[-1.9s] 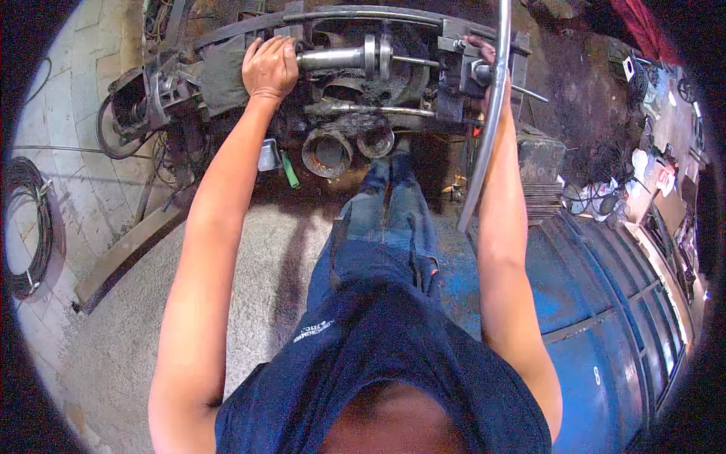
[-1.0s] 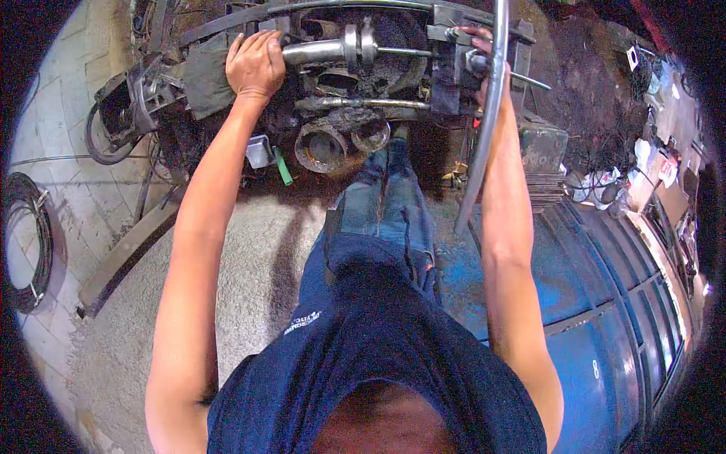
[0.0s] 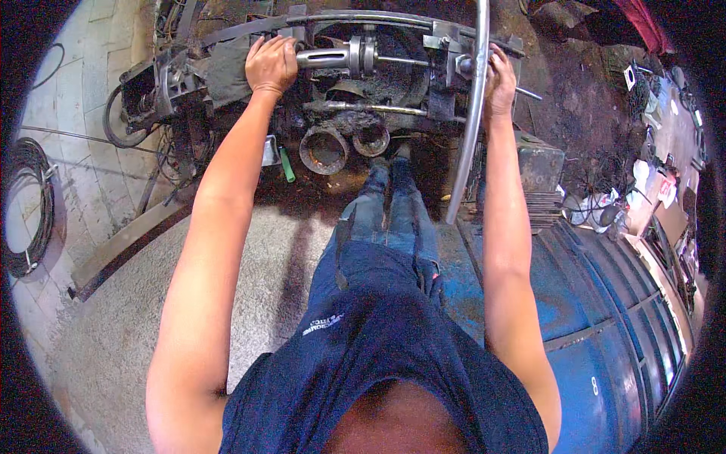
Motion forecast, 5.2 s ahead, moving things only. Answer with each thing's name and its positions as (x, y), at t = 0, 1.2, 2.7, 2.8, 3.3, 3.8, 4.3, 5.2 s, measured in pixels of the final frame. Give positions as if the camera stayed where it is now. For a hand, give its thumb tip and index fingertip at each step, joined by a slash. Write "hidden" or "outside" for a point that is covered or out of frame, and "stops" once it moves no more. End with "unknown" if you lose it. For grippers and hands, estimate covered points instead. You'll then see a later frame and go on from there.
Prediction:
right hand: (494, 58)/(491, 46) (495, 51)/(479, 42) (481, 56)/(471, 48) (474, 54)/(466, 47) (485, 51)/(470, 42) (521, 71)/(509, 58) (517, 68)/(504, 56) (510, 66)/(500, 54)

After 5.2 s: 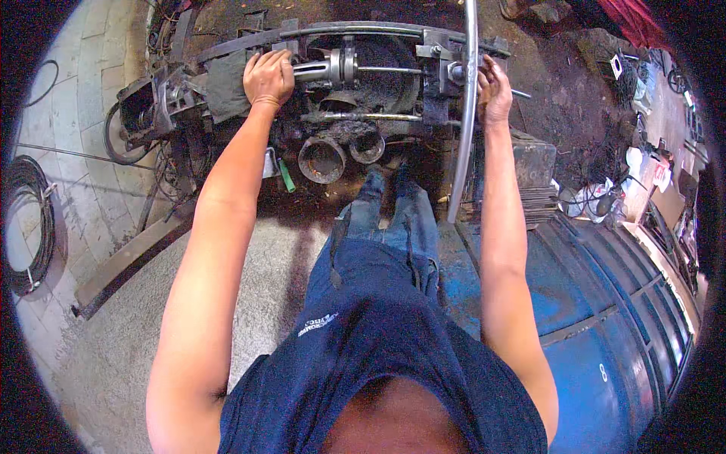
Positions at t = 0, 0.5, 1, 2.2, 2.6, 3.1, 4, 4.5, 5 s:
right hand: (496, 67)/(485, 56) (490, 67)/(480, 55) (485, 67)/(476, 62) (480, 61)/(468, 48) (472, 58)/(463, 49) (475, 61)/(465, 50) (535, 82)/(520, 68) (547, 91)/(533, 75) (545, 87)/(530, 72)

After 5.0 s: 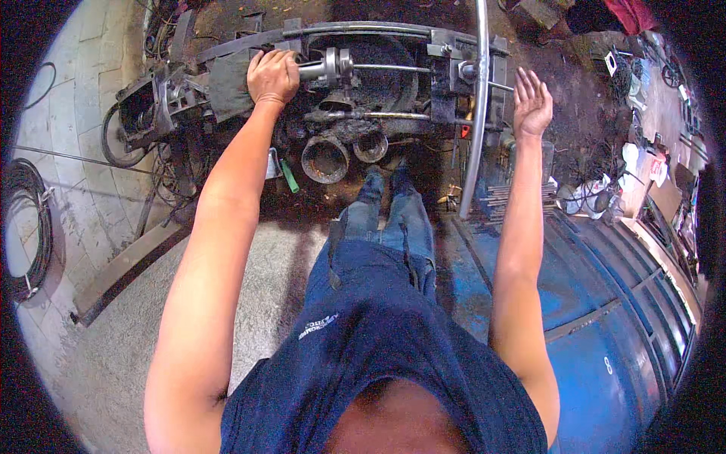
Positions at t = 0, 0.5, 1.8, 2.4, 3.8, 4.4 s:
sliding metal vise carriage: (453, 73) (453, 73) (461, 84) (460, 78) (463, 84) (465, 85)
left hand: (291, 58)/(291, 53) (291, 58)/(291, 53) (298, 172)/(292, 164) stops
right hand: (544, 84)/(530, 70) (521, 76)/(506, 63) (468, 97)/(494, 61) (472, 85)/(495, 57) (477, 90)/(498, 64) (478, 90)/(500, 63)

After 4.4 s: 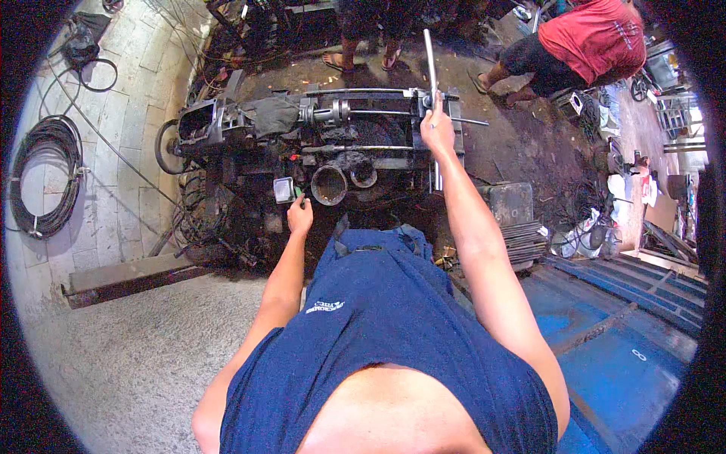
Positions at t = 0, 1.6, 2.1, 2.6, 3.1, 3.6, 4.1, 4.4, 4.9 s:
long steel handle bar: (436, 102) (438, 101) (442, 100) (435, 95) (442, 95) (446, 92) (446, 91) (455, 100) (460, 95)
green switch lever: (298, 192) (298, 192) (298, 193) (308, 206) stops
left hand: (308, 198)/(302, 193) (308, 199)/(303, 194) (304, 200)/(304, 198) (318, 215)/(315, 216) (269, 230)/(262, 227) (278, 167)/(272, 158) (404, 55)/(414, 46) (423, 57)/(425, 56) (383, 70)/(379, 68)
right hand: (429, 113)/(441, 92) (433, 113)/(444, 95) (439, 112)/(451, 100) (441, 112)/(448, 122) (440, 110)/(447, 125) (441, 111)/(445, 125) (432, 157)/(437, 168) (436, 166)/(438, 176) (488, 154)/(490, 151)

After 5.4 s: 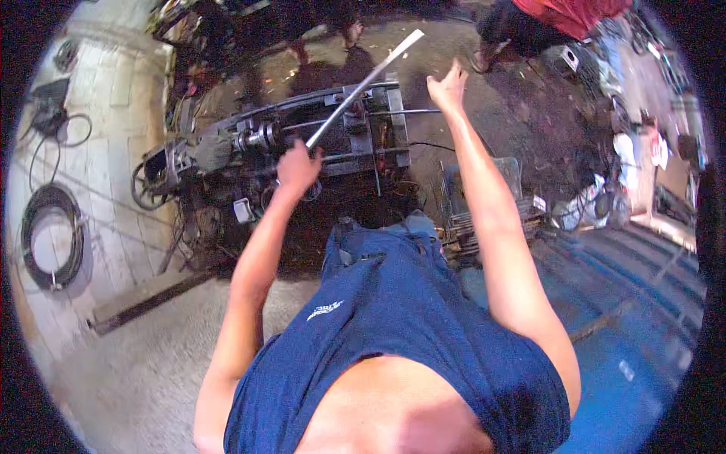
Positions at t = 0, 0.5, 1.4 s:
long steel handle bar: (355, 93) (384, 89) (384, 89)
left hand: (323, 149)/(304, 146) (424, 86)/(400, 53) (309, 272)/(300, 271)
right hand: (433, 82)/(452, 64) (515, 148)/(512, 149) (373, 123)/(370, 111)

